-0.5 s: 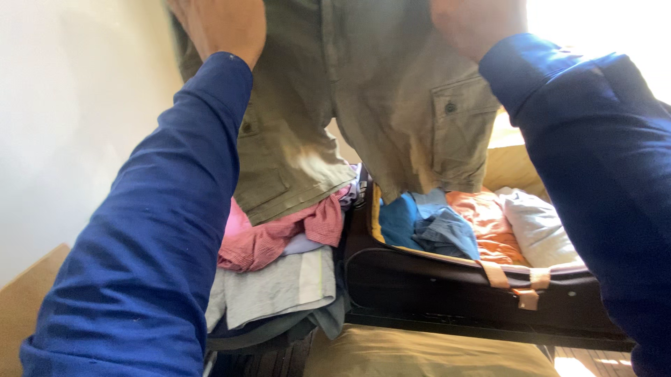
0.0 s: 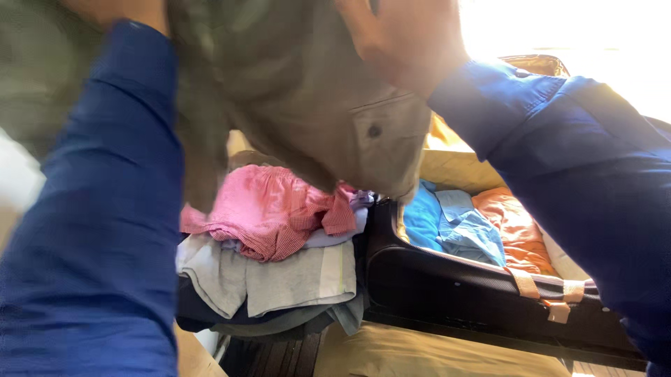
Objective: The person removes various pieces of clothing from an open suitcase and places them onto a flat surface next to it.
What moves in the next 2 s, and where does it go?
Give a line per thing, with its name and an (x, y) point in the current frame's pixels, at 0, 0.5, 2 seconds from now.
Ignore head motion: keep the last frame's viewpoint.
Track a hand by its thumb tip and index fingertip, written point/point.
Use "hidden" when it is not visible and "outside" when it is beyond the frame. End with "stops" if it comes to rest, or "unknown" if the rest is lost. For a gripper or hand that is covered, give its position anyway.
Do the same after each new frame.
olive green cargo shorts: (239, 82) (211, 142) (292, 231)
right hand: outside (332, 60)/(371, 3) (496, 181)/(513, 169)

